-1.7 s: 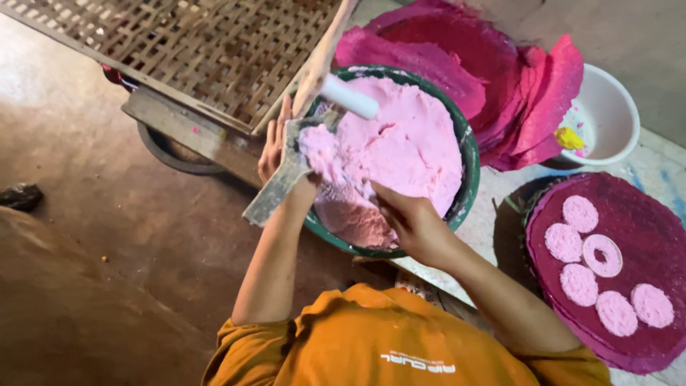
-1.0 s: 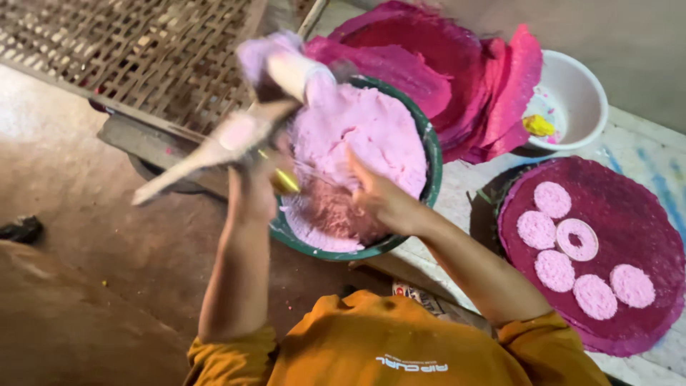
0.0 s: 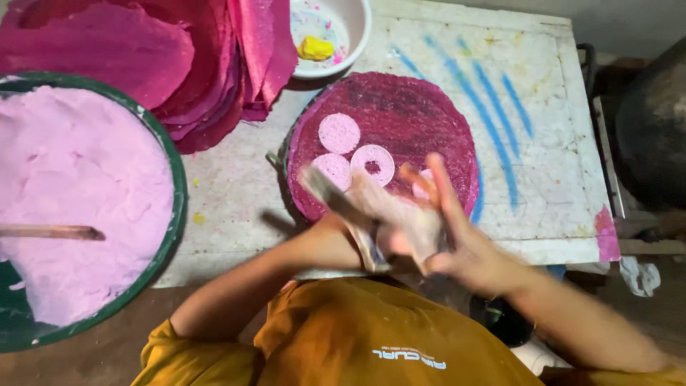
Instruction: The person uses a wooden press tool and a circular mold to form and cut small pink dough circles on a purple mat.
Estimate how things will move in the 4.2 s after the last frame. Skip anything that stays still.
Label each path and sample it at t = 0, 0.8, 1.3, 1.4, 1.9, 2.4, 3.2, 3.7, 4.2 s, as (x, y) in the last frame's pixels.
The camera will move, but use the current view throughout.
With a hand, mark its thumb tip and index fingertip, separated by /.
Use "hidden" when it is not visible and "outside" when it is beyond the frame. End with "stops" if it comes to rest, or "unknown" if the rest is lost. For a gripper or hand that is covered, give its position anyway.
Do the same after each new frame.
wooden dough press with brass nozzle: (391, 223) (409, 131) (423, 138) (427, 139) (484, 147) (562, 188) (559, 177) (556, 190) (437, 174)
white ring mold: (372, 166) (372, 166) (372, 166) (375, 163) (379, 157) (419, 128) (426, 166) (383, 185) (373, 180)
purple mat with pink dough circles: (384, 155) (384, 155) (384, 155) (384, 155) (384, 155) (384, 155) (387, 168) (363, 153) (363, 153)
left hand: (401, 259)/(406, 229) (334, 65)/(348, 61) (352, 68)/(390, 85) (355, 101)/(372, 104) (386, 179)/(369, 124) (421, 158)/(417, 92) (301, 147)/(284, 111) (362, 190)/(372, 175) (346, 111)/(384, 92)
right hand: (433, 262)/(422, 198) (447, 156)/(439, 193) (455, 161)/(433, 197) (464, 162)/(435, 187) (512, 198)/(458, 175) (579, 246)/(519, 198) (576, 236)/(507, 199) (576, 253)/(517, 197) (492, 192)/(443, 203)

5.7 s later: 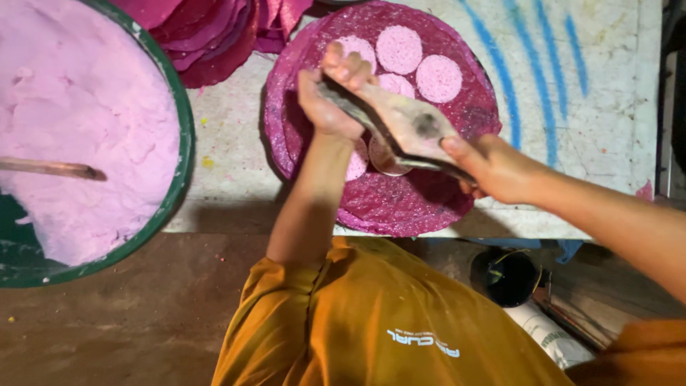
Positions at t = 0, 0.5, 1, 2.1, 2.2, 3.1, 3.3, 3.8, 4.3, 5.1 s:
wooden dough press with brass nozzle: (413, 129) (417, 119) (492, 112) (476, 113) (461, 107) (457, 118) (503, 88) outside outside outside
wooden spatula stick: (51, 167) (51, 167) (51, 167) (51, 167) (51, 167) (51, 167) (51, 167) (51, 167) (51, 167) (15, 182)
white ring mold: (391, 153) (391, 153) (389, 158) (446, 159) stops
left hand: (323, 63)/(333, 68) (323, 58)/(338, 60) (407, 191)/(375, 125) (380, 19)/(408, 43) (359, 23)/(389, 46) (360, 34)/(388, 60) (429, 38)/(445, 48) outside outside outside
right hand: (449, 140)/(466, 186) (446, 133)/(460, 160) (556, 177)/(502, 190) (517, 120)/(522, 171) (505, 116)/(506, 155) (492, 127)/(489, 140) (540, 110)/(538, 126) outside/(501, 364) outside outside

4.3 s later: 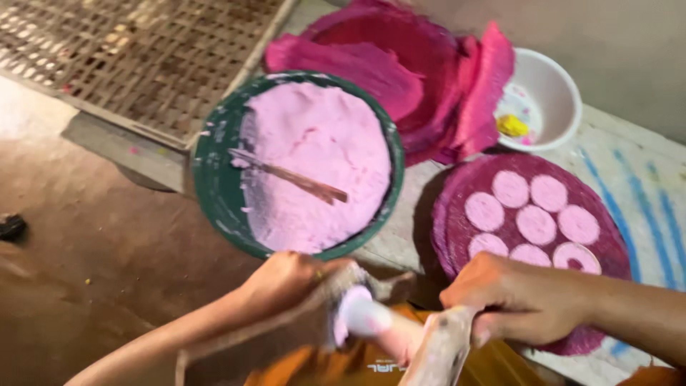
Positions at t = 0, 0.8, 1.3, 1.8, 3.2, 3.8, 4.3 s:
wooden dough press with brass nozzle: (381, 324) (176, 168) (192, 163) (228, 163) (240, 176) (231, 154) (242, 144)
wooden spatula stick: (292, 178) (271, 154) (325, 201) (364, 191) (341, 159) (297, 147) (310, 162)
left hand: (333, 329)/(339, 291) (211, 165)/(197, 155) (222, 162)/(199, 146) (243, 158)/(222, 135) (270, 171)/(246, 142) (246, 143)/(218, 120) (269, 154)/(239, 116)
right hand: (486, 340)/(486, 323) (286, 166)/(274, 153) (321, 208)/(287, 198) (387, 199)/(363, 183) (354, 160)/(340, 151) (308, 164)/(285, 140) (319, 172)/(313, 149)

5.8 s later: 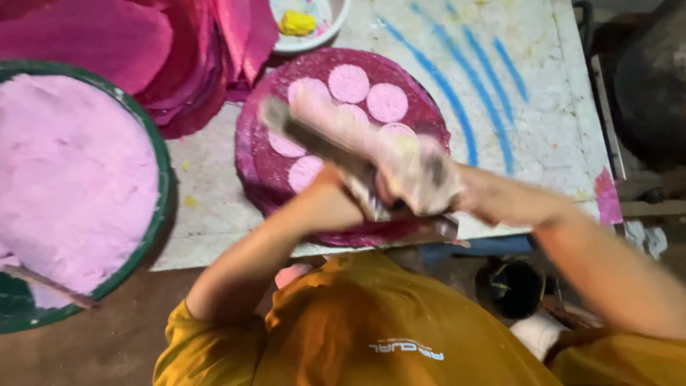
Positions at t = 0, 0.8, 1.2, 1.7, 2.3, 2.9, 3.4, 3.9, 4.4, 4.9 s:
wooden dough press with brass nozzle: (397, 174) (424, 95) (433, 89) (472, 90) (559, 157) (568, 169) (554, 152) (505, 121) (364, 145) (333, 146)
white ring mold: (398, 137) (398, 137) (398, 137) (398, 137) (401, 139) (393, 196) (331, 181) stops
purple mat with pink dough circles: (343, 145) (343, 145) (343, 145) (343, 145) (343, 145) (343, 145) (358, 139) (356, 130) (340, 120) (340, 120)
left hand: (401, 208)/(403, 175) (346, 28)/(362, 40) (347, 24)/(379, 27) (378, 138)/(386, 116) (411, 165)/(389, 107) (409, 222)/(378, 158) (318, 218)/(285, 202) (276, 142)/(269, 114) (232, 98)/(282, 91) (219, 128)/(246, 130)
right hand: (464, 204)/(403, 174) (459, 113)/(465, 157) (466, 110)/(465, 147) (504, 126)/(468, 142) (569, 205)/(517, 182) (576, 215)/(532, 184) (563, 195)/(520, 161) (531, 164)/(480, 149) (411, 139)/(411, 185) (367, 144)/(394, 175)

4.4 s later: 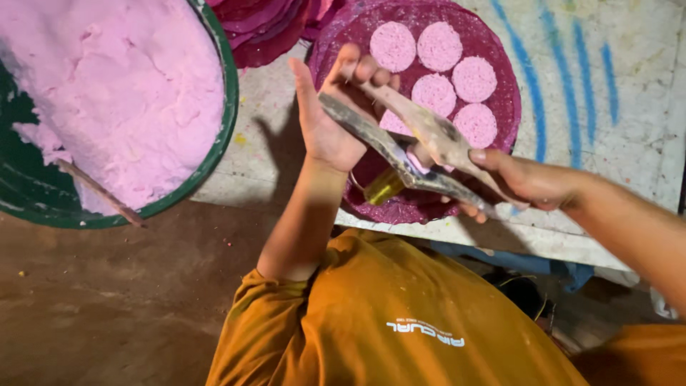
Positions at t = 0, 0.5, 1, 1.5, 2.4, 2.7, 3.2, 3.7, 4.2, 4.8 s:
wooden dough press with brass nozzle: (423, 152) (388, 143) (379, 124) (384, 127) (417, 106) (481, 119) (572, 177) (520, 196) (553, 209) (553, 209)
white ring mold: (369, 171) (369, 171) (369, 171) (369, 171) (369, 171) (367, 176) (324, 182) (263, 196) hidden hidden
purple mat with pink dough circles: (416, 109) (416, 109) (416, 109) (416, 109) (416, 109) (416, 109) (416, 109) (416, 109) (403, 142) (429, 134)
left hand: (285, 64)/(346, 69) (261, 91)/(291, 100) (265, 77)/(287, 89) (278, 86)/(293, 98) (328, 167)/(318, 136) (352, 195)/(360, 165) (344, 218)/(315, 173) (283, 202)/(244, 180) (308, 153)/(290, 129) (343, 100)/(332, 97)
right hand: (475, 151)/(458, 199) (425, 148)/(443, 186) (410, 135)/(424, 143) (414, 141)/(435, 157) (457, 132)/(447, 154) (511, 164)/(465, 164) (548, 210)/(538, 225) (506, 231)/(533, 242) (498, 138)/(518, 122) (533, 104)/(538, 110)

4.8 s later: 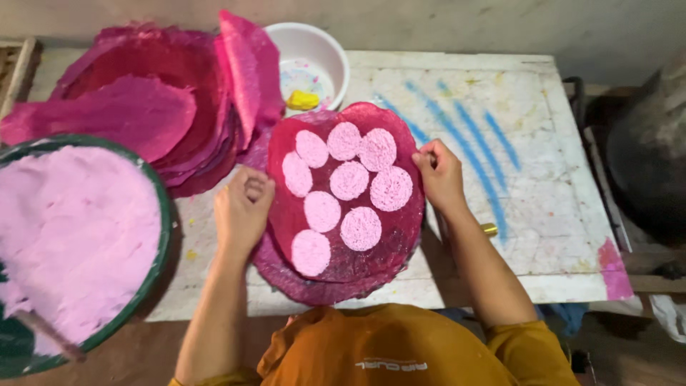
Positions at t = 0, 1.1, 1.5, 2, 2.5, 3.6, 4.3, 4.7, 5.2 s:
wooden dough press with brass nozzle: (485, 231) (465, 225) (460, 222) (521, 201) (275, 348) outside outside outside outside
wooden spatula stick: (48, 333) (48, 333) (48, 333) (48, 333) (48, 333) (48, 333) (7, 318) (35, 323) (122, 324)
white ring mold: hidden hidden (231, 261) (280, 225) (296, 241) stops
purple mat with pink dough circles: (345, 193) (490, 112) (490, 112) (490, 112) (490, 112) hidden hidden hidden hidden
left hand: (271, 184)/(264, 184) (308, 154)/(299, 137) (251, 284)/(240, 268) (274, 256)/(274, 252) (291, 375)/(305, 350) outside outside outside outside
right hand: (416, 155)/(422, 158) (484, 230)/(510, 200) (464, 255)/(485, 234) (514, 238)/(520, 235) (328, 371)/(306, 318) outside (17, 305)/(21, 292) (52, 320)/(26, 332) (141, 321)/(87, 339)

